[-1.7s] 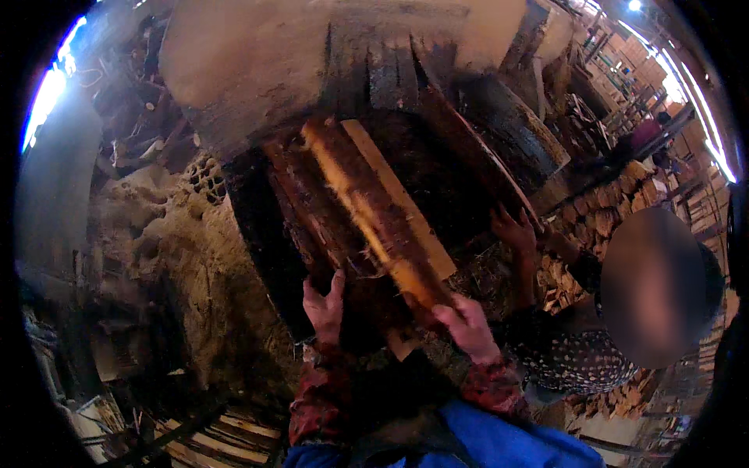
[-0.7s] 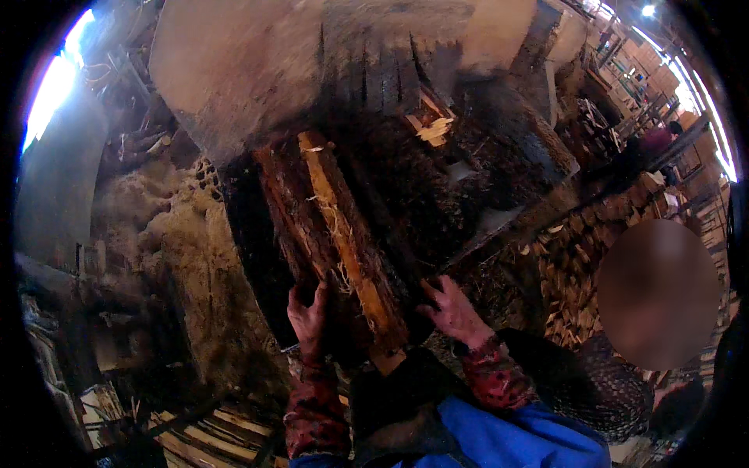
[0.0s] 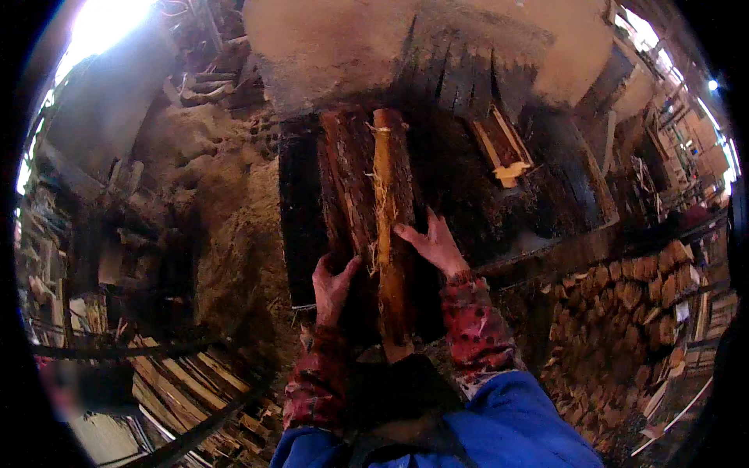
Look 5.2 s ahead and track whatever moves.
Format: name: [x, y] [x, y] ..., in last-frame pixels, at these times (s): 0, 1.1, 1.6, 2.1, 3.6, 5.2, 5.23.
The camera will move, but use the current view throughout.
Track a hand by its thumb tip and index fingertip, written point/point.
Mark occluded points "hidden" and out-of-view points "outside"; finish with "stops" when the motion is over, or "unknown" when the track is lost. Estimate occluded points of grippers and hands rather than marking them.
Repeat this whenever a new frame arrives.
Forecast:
bundle of bark-covered wood slabs: [355, 211] [331, 269] [322, 279] [284, 338] outside outside outside
bark slab with frayed yellow edge: [392, 216] [362, 278] [351, 296] [317, 358] outside outside outside
left hand: [348, 263]/[336, 258] [344, 322]/[350, 311] [333, 338]/[335, 326] [324, 368]/[328, 353] outside outside outside
right hand: [395, 236]/[416, 204] [396, 301]/[411, 272] [392, 303]/[398, 278] [349, 325]/[340, 321] outside outside outside

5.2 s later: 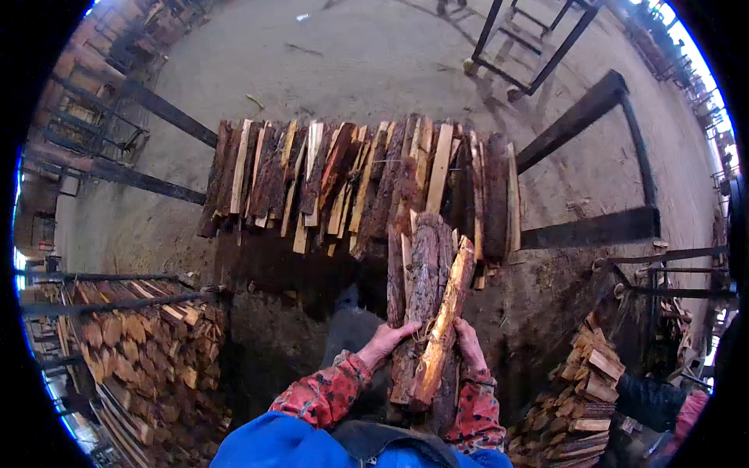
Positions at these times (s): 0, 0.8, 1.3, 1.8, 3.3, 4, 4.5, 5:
bundle of bark-covered wood slabs: [424, 304] [353, 172] [349, 176] [348, 170] [348, 170] hidden hidden hidden
bark slab with frayed yellow edge: [446, 319] [371, 175] [367, 178] [364, 178] [364, 178] hidden hidden hidden
left hand: [419, 324]/[417, 322] [351, 194]/[342, 190] [335, 204]/[316, 202] [350, 245]/[337, 238] [341, 276]/[335, 276] [429, 324]/[423, 321] [440, 337]/[434, 338] [499, 383]/[495, 382]
right hand: [457, 318]/[445, 319] [367, 202]/[394, 184] [363, 217]/[383, 190] [384, 276]/[395, 260] [384, 385]/[385, 386] [367, 375]/[364, 374] [388, 398]/[385, 396] [388, 404]/[384, 398]

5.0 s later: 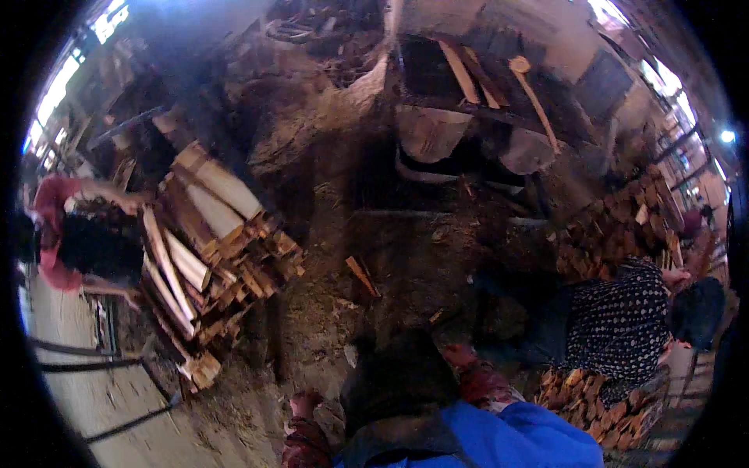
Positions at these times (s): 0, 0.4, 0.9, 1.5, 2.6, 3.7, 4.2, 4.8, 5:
pale slab with a knot: [538, 111] [538, 111] [539, 116] [515, 125] [468, 73] [468, 91] [442, 87] stops
long orange-faced slab: [459, 73] [459, 73] [459, 73] [459, 73] [459, 73] [472, 94] [446, 107] stops
dark brown bark slab: [480, 76] [480, 76] [480, 76] [480, 76] [480, 76] [480, 87] [461, 97] [468, 91] [471, 85]
left hand: [307, 389]/[312, 392] [318, 322]/[321, 326] [345, 278]/[345, 283] [364, 239]/[364, 244] [413, 138]/[408, 140] [465, 98]/[454, 102] [440, 104]/[435, 110] [452, 104]/[443, 110] [446, 103]/[442, 108]
right hand: [442, 354]/[444, 353] [453, 328]/[459, 323] [544, 163]/[561, 159] [509, 190]/[521, 189] [472, 111]/[484, 101] [479, 103]/[487, 107] [453, 120]/[466, 120] [459, 111]/[472, 110] [492, 107]/[503, 104]

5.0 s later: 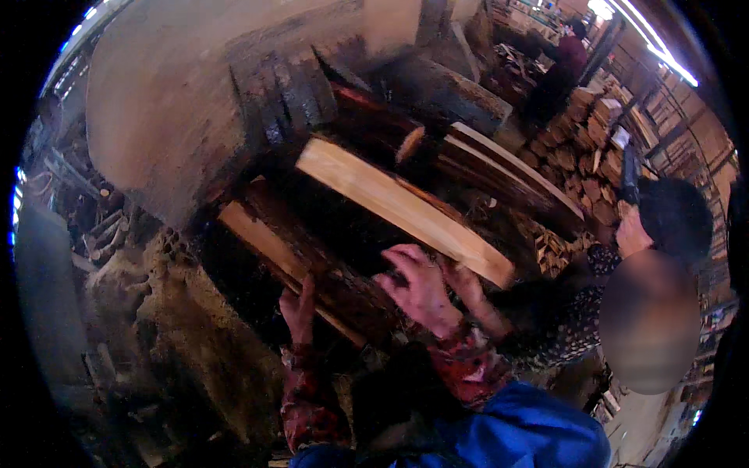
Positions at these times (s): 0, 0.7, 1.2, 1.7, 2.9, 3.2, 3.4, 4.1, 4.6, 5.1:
wide pale slab with bark back: [404, 211] [346, 187] [327, 234] [309, 248] [309, 248] [309, 248] [309, 248] [309, 248] [309, 248] hidden
dark bark slab: hidden [394, 139] [394, 139] [403, 141] [345, 245] [339, 230] [324, 233] hidden hidden hidden
reddish bark slab: hidden hidden hidden hidden [341, 126] [341, 126] [341, 126] [376, 136] [396, 154] [358, 222]
left hand: [307, 281]/[306, 281] [314, 280]/[308, 278] [306, 284]/[307, 284] [316, 280]/[311, 279] [324, 277]/[314, 281] [326, 273]/[316, 278] [316, 282]/[312, 282] stops
right hand: [377, 280]/[384, 254] [398, 210]/[394, 191] [368, 262]/[371, 247] [407, 160]/[410, 138] [371, 256]/[372, 242] [344, 228]/[348, 208] [338, 238]/[338, 213] [406, 149]/[410, 120] [442, 193]/[444, 177] [439, 288]/[437, 279]

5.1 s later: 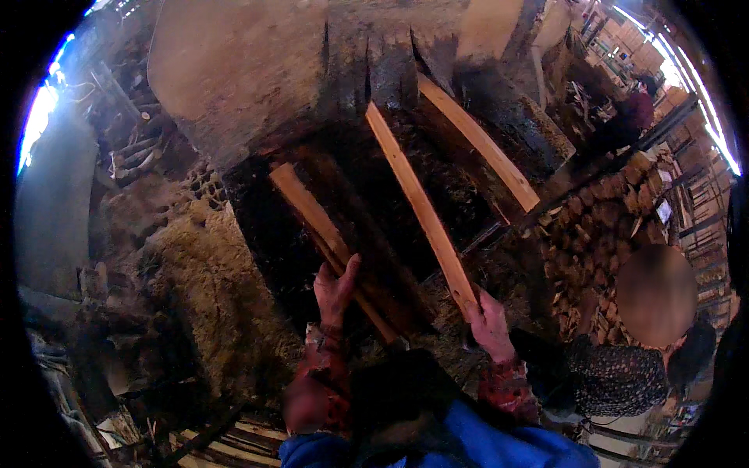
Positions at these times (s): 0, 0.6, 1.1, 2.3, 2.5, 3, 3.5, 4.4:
reddish bark slab: [424, 211] [341, 226] [339, 226] [308, 221] [315, 217] [319, 215] [320, 223] [310, 216]
grey-brown bark slab: hidden hidden [378, 162] [353, 217] [358, 225] [357, 218] stops
long narrow pale slab: hidden hidden hidden [476, 185] [476, 185] [406, 170] [388, 209] [388, 209]
dark reddish bark slab: hidden hidden hidden hidden [459, 131] [459, 131] [459, 131] [474, 179]
left hand: [352, 260]/[345, 259] [333, 256]/[340, 258] [357, 264]/[347, 257] [347, 269]/[335, 261] [345, 259]/[334, 253] [352, 258]/[340, 253] [349, 273]/[335, 264] [340, 268]/[329, 263]
right hand: [470, 301]/[469, 292] [390, 319]/[397, 284] [396, 317]/[396, 290] [393, 272]/[393, 250] [389, 274]/[392, 252] [441, 197]/[442, 182] [423, 233]/[426, 217] [479, 242]/[487, 233]

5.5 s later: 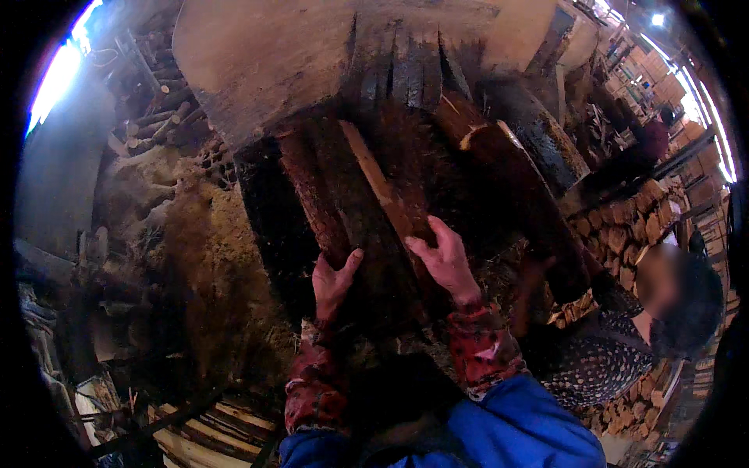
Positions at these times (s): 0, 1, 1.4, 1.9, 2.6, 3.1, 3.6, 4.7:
reddish bark slab: [314, 205] [325, 194] [323, 196] [321, 196] [325, 196] [325, 194] [324, 197] [322, 201]
dark reddish bark slab: [412, 193] [387, 217] [387, 217] [387, 217] hidden hidden hidden hidden
rough brown bark slab: hidden [461, 136] [466, 153] [441, 205] [366, 202] [365, 207] stops
thin pale slab with dark bark: hidden hidden hidden hidden [451, 171] [424, 190] [419, 191] hidden
reddish-brown bark slab: hidden hidden hidden hidden hidden hidden [448, 120] [459, 139]
left hand: [352, 254]/[342, 247] [360, 239]/[344, 235] [356, 240]/[344, 237] [356, 242]/[347, 237] [358, 240]/[345, 235] [364, 240]/[350, 238] [361, 244]/[345, 239] [358, 247]/[346, 242]
right hand: [409, 238]/[414, 218] [482, 157]/[493, 145] [505, 169]/[512, 160] [466, 277]/[478, 263] [393, 270]/[400, 251] [449, 251]/[453, 227] [439, 257]/[443, 229] [467, 161]/[480, 145]

